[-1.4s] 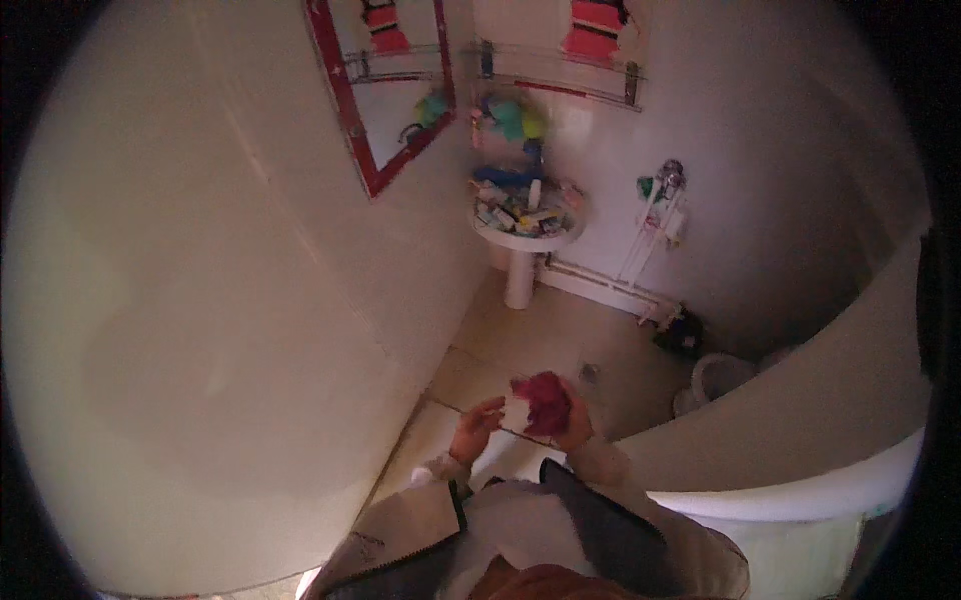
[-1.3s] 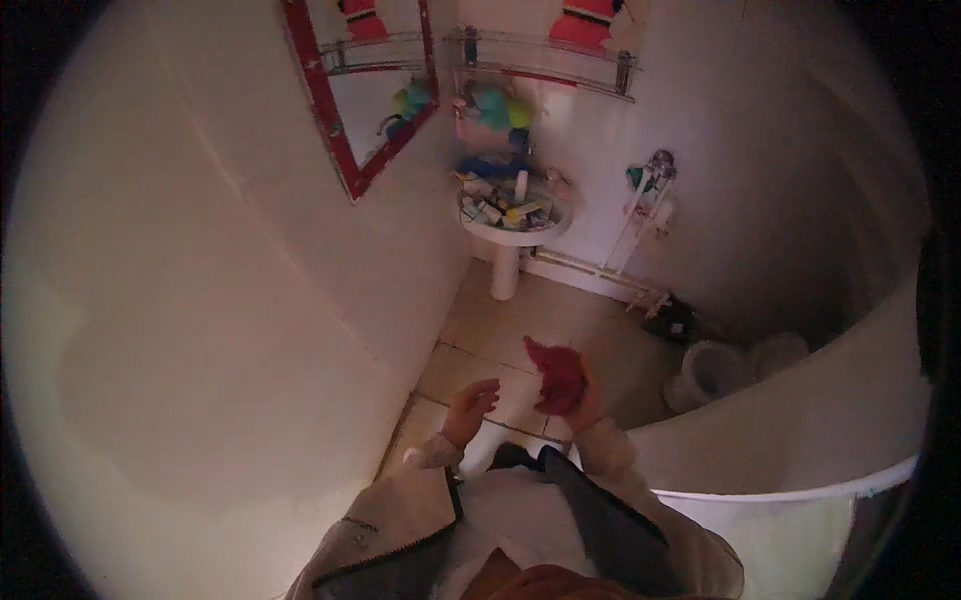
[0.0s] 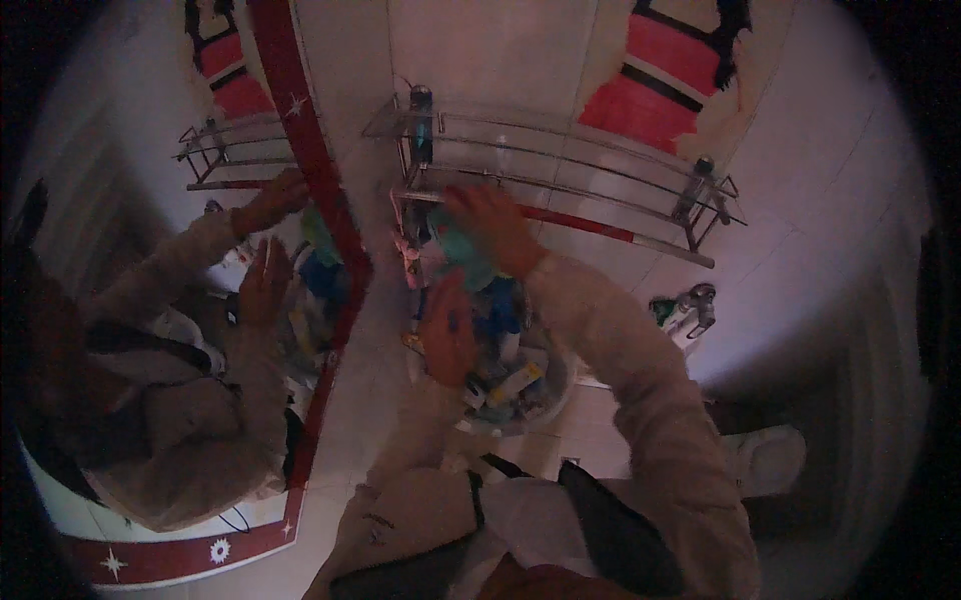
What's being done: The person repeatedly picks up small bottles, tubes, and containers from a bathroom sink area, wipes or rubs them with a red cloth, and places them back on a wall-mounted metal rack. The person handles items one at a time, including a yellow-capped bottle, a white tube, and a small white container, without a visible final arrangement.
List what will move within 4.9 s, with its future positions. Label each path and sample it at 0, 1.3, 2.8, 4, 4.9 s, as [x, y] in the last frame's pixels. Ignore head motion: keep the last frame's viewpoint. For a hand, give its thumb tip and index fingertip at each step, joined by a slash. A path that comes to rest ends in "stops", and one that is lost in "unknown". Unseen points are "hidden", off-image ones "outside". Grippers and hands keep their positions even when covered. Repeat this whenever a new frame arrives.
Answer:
red cloth: [468, 199] [646, 270] [621, 350] [451, 429] [574, 380]
left hand: [466, 301]/[461, 274] [495, 243]/[493, 218] [619, 352]/[619, 320] [441, 401]/[448, 407] [456, 396]/[453, 391]
right hand: [464, 218]/[449, 196] [654, 267]/[648, 248] [630, 334]/[620, 323] [529, 353]/[528, 340] [580, 351]/[569, 363]

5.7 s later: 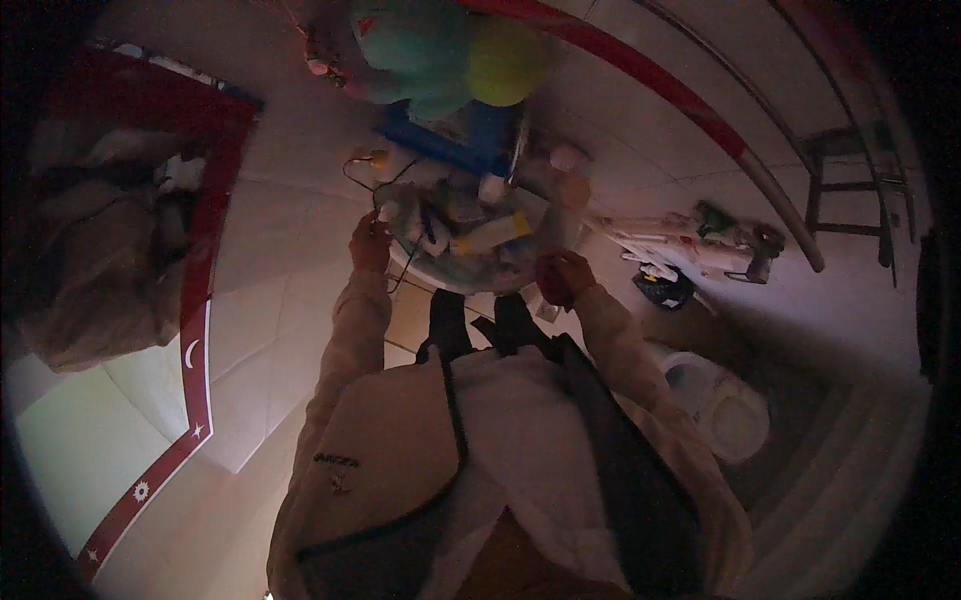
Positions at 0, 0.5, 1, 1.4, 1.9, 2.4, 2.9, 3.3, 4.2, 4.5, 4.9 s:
red cloth: [554, 279] [525, 252] [556, 257] [569, 258] [479, 275] [481, 249] [511, 234] [561, 184] [457, 270] [473, 270] [509, 218]
white tube with yellow cap: [491, 234] [490, 235] [500, 236] [479, 225] [464, 274] [445, 181] [463, 246] [430, 246] [398, 237] [423, 213] [432, 169]
left hand: [381, 225]/[378, 213] [457, 247]/[452, 224] [478, 250]/[484, 241] [469, 246]/[464, 236] [479, 297]/[474, 265] [467, 269]/[448, 241] [461, 285]/[465, 255] [422, 283]/[450, 259] [398, 269]/[412, 236] [436, 261]/[437, 246] [452, 242]/[441, 219]
right hand: [554, 252]/[545, 253] [526, 232]/[531, 233] [562, 231]/[550, 233] [585, 236]/[564, 234] [474, 278]/[465, 248] [490, 216]/[460, 219] [507, 216]/[476, 175] [591, 176]/[537, 138] [457, 239]/[422, 252] [489, 244]/[453, 227] [487, 236]/[470, 177]

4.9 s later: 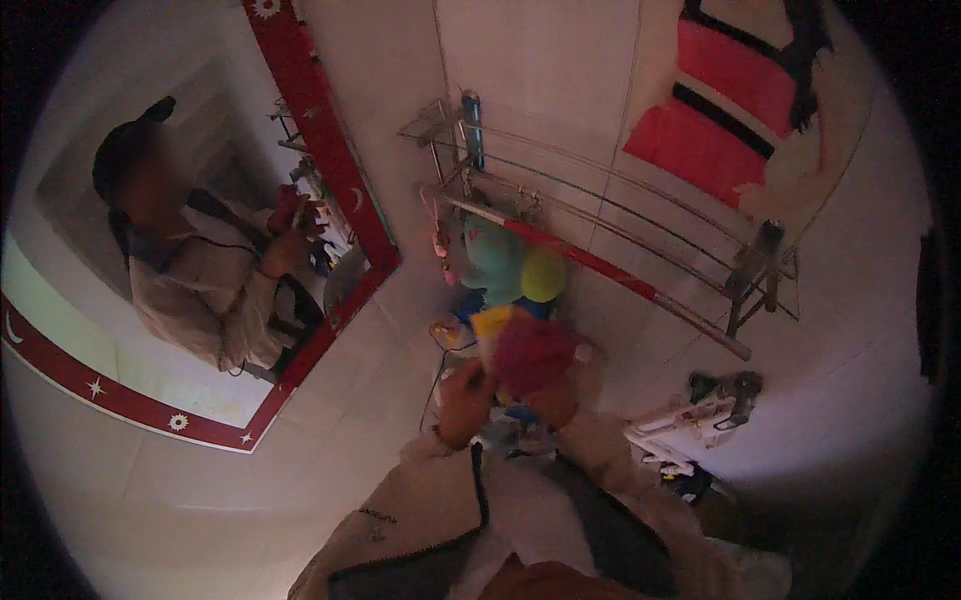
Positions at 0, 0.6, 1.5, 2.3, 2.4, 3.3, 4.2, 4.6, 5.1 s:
red cloth: [532, 354] [540, 350] [540, 330] [555, 392] [555, 393] [608, 439] [609, 464] [605, 461] [600, 461]
white tube with yellow cap: [491, 336] [501, 384] [494, 361] [460, 67] [467, 67] hidden hidden hidden hidden
left hand: [496, 372]/[492, 359] [515, 411]/[518, 400] [474, 383]/[476, 371] [470, 76]/[467, 70] [463, 75]/[459, 68] [492, 410]/[493, 400] [523, 423]/[528, 403] [499, 425]/[501, 410] [496, 428]/[499, 409]
right hand: [518, 361]/[513, 330] [524, 359]/[507, 353] [515, 335]/[513, 309] [555, 373]/[533, 374] [553, 375]/[531, 377] [618, 430]/[601, 431] [621, 454]/[608, 451] [617, 445]/[600, 447] [611, 452]/[595, 458]

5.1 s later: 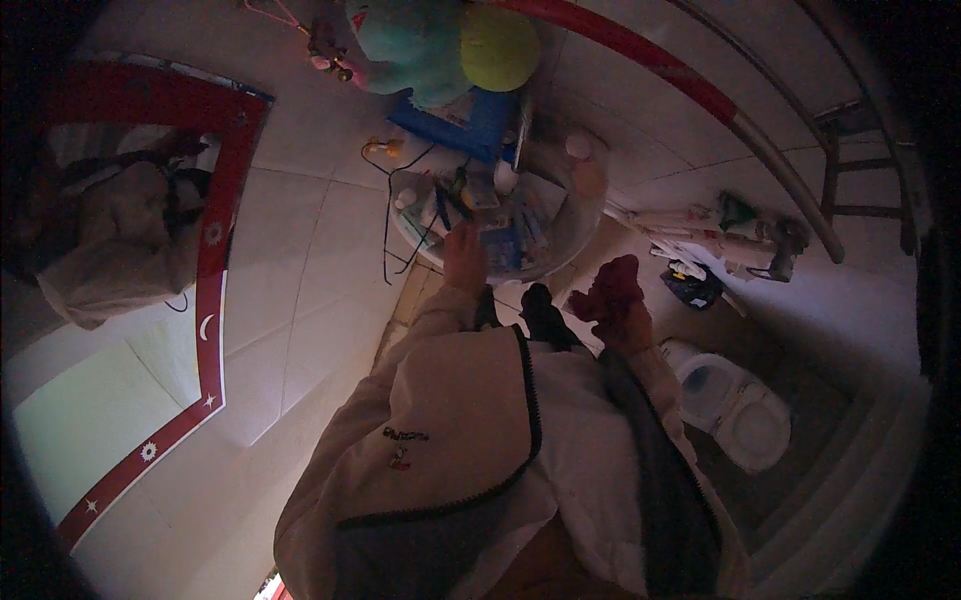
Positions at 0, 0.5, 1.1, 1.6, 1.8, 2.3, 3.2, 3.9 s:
red cloth: [608, 292] [620, 303] [628, 328] [587, 233] [538, 232] [527, 231] [517, 206] [521, 218]
pink jar with silver band: [580, 145] [580, 145] [575, 147] [565, 222] [556, 271] [511, 195] hidden hidden
left hand: [476, 249]/[475, 225] [562, 224]/[554, 185] [576, 159]/[572, 127] [578, 257]/[571, 214] [571, 281]/[568, 233] [560, 273]/[546, 219] [525, 211]/[544, 185] [525, 214]/[540, 195]
right hand: [620, 283]/[602, 288] [634, 287]/[615, 287] [646, 313]/[626, 310] [593, 244]/[593, 223] [565, 237]/[559, 218] [547, 250]/[546, 215] [535, 235]/[541, 203] [537, 214]/[531, 186]

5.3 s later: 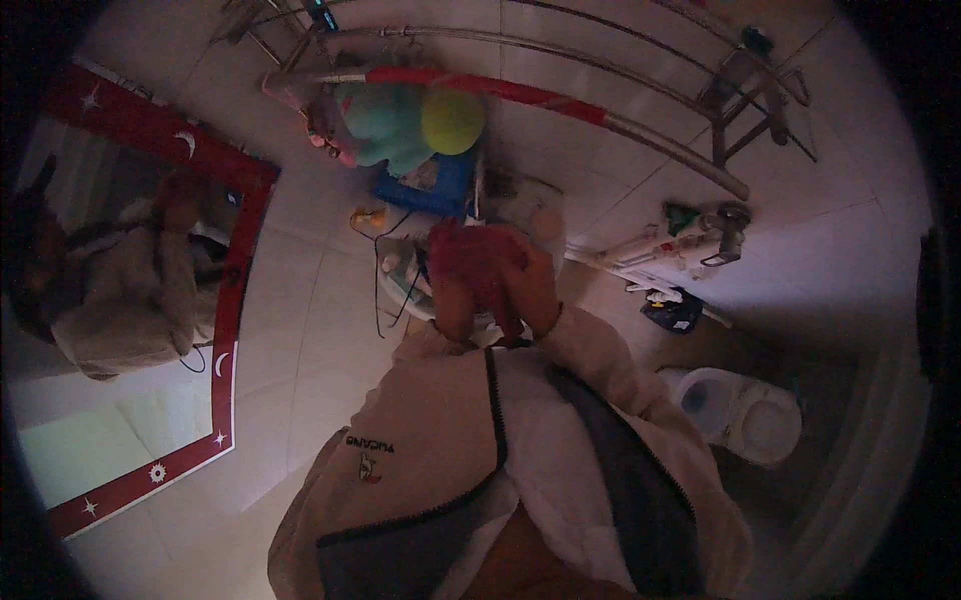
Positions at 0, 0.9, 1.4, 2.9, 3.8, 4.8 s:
red cloth: [476, 262] [482, 237] [471, 309] [582, 277] [648, 283] [611, 274]
pink jar with silver band: hidden [451, 263] [401, 277] outside hidden hidden
small peach-lidded jar: [547, 223] [547, 223] [547, 223] [547, 223] [547, 223] [555, 249]
left hand: [454, 250]/[472, 231] [419, 237]/[467, 224] [362, 278]/[393, 252] [775, 27]/outside [572, 152]/[554, 102] [560, 264]/[560, 243]
right hand: [490, 250]/[485, 232] [475, 285]/[472, 252] [469, 291]/[448, 274] [602, 243]/[560, 248] [664, 259]/[645, 245] [614, 272]/[603, 257]

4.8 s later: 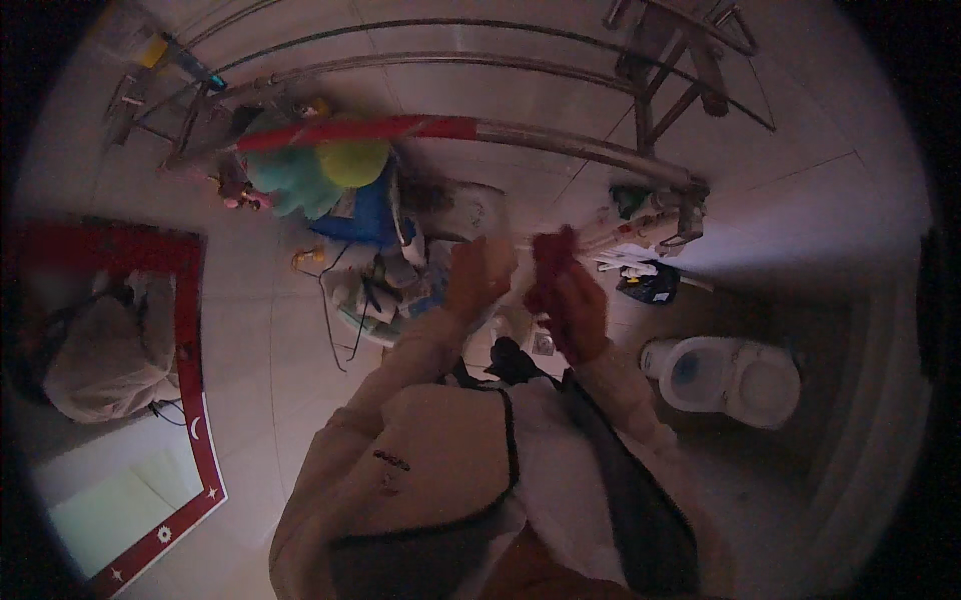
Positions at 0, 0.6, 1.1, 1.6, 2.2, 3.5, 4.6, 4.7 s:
red cloth: [554, 280] [477, 291] [483, 319] [509, 316] [497, 283] [484, 276] [496, 232] [513, 295]
small peach-lidded jar: [500, 255] hidden hidden [516, 346] hidden hidden [482, 266] [464, 246]
left hand: [507, 271]/[504, 249] [506, 336]/[480, 284] [526, 351]/[511, 306] [537, 357]/[520, 304] [506, 300]/[509, 274] [502, 313]/[463, 244] [487, 297]/[451, 241] [480, 286]/[438, 227]
right hand: [557, 278]/[544, 263] [486, 307]/[476, 288] [512, 333]/[508, 311] [518, 324]/[510, 302] [501, 276]/[499, 252] [479, 297]/[476, 271] [477, 250]/[461, 209] [461, 275]/[461, 226]

